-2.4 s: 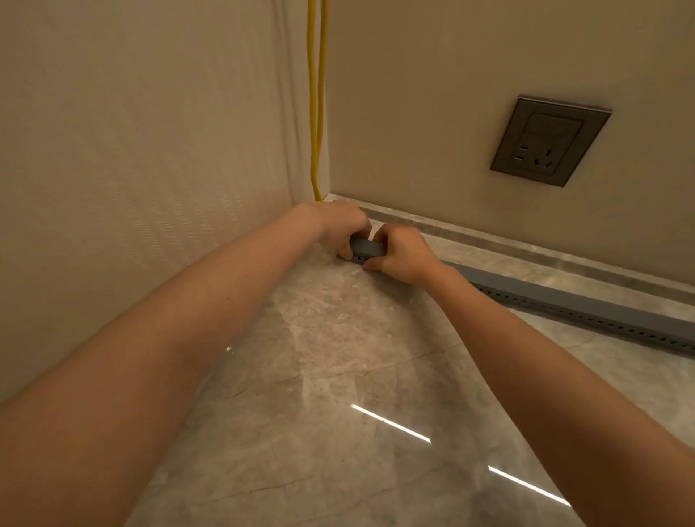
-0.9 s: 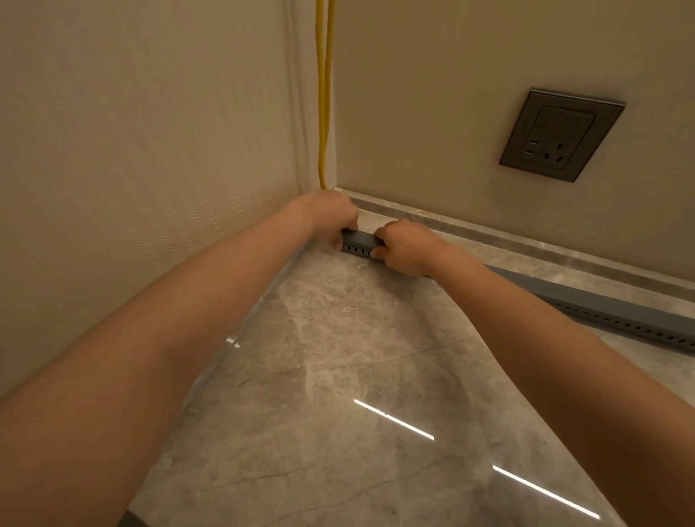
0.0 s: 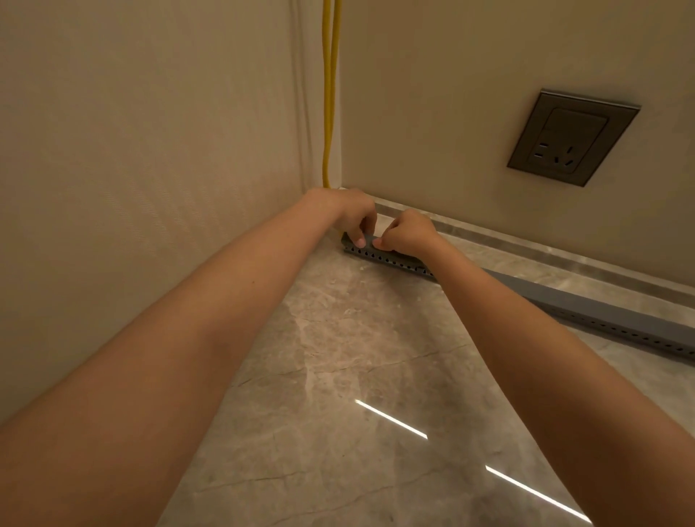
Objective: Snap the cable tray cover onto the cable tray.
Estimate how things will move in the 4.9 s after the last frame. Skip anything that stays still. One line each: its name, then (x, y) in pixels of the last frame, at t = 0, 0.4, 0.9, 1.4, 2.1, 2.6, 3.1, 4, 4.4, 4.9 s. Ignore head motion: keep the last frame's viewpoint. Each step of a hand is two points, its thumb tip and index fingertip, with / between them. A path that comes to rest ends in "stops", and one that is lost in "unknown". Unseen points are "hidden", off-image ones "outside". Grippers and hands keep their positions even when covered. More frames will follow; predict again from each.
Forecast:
gray slotted cable tray with cover: (532, 297) (561, 305) (585, 309) (435, 266) (584, 302) (527, 295) (549, 302) (533, 298) (529, 292) (534, 284)
left hand: (362, 244)/(368, 232) (364, 242)/(371, 235) (361, 243)/(370, 234) (360, 240)/(365, 237) (357, 242)/(367, 237) (358, 243)/(367, 240) (366, 246)/(375, 241) (362, 247)/(365, 238) (351, 244)/(344, 245) (370, 243)/(367, 229)
right hand: (374, 245)/(389, 248) (374, 243)/(386, 238) (381, 235)/(379, 233) (381, 246)/(389, 242) (376, 239)/(390, 239) (375, 246)/(380, 248) (368, 250)/(376, 250) (377, 248)/(381, 241) (380, 243)/(381, 231) (386, 234)/(391, 235)

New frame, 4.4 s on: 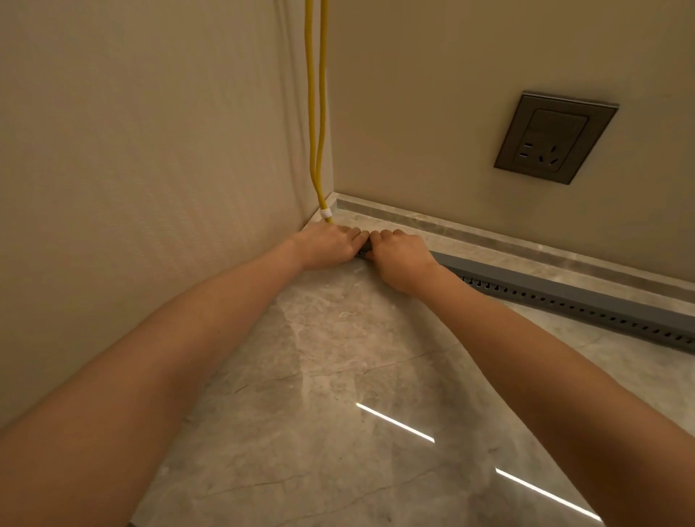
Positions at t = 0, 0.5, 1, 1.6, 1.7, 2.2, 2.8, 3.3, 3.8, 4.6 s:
gray slotted cable tray with cover: (521, 289) (525, 281) (524, 276) (524, 272) (522, 270) (527, 274) (539, 268) (543, 266) (562, 271) (625, 284)
left hand: (344, 248)/(338, 249) (363, 246)/(360, 232) (334, 271)/(345, 258) (360, 233)/(366, 222) (356, 231)/(363, 223) (366, 230)/(367, 216) (363, 224)/(368, 205) (393, 228)/(395, 203) (391, 227)/(388, 207) (455, 238)/(456, 219)
right hand: (373, 245)/(374, 234) (378, 236)/(384, 238) (377, 241)/(379, 227) (376, 245)/(378, 232) (379, 243)/(380, 227) (390, 231)/(388, 224) (395, 241)/(397, 213) (402, 235)/(403, 214) (434, 243)/(433, 219) (532, 265)/(522, 229)

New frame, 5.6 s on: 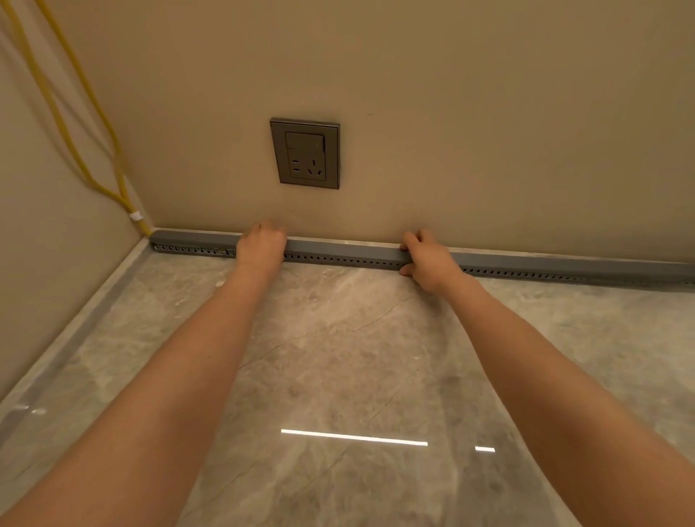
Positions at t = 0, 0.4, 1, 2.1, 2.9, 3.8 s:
gray slotted cable tray with cover: (391, 258) (393, 257) (416, 259) (425, 260) (449, 260) (456, 265)
left hand: (271, 247)/(271, 233) (349, 255)/(355, 237) (392, 259)/(397, 251) (501, 286)/(520, 252) (595, 297)/(602, 257) (550, 290)/(557, 252)
right hand: (404, 265)/(406, 249) (408, 259)/(408, 244) (437, 266)/(440, 255) (538, 299)/(540, 254) (598, 305)/(610, 259) (602, 302)/(595, 257)

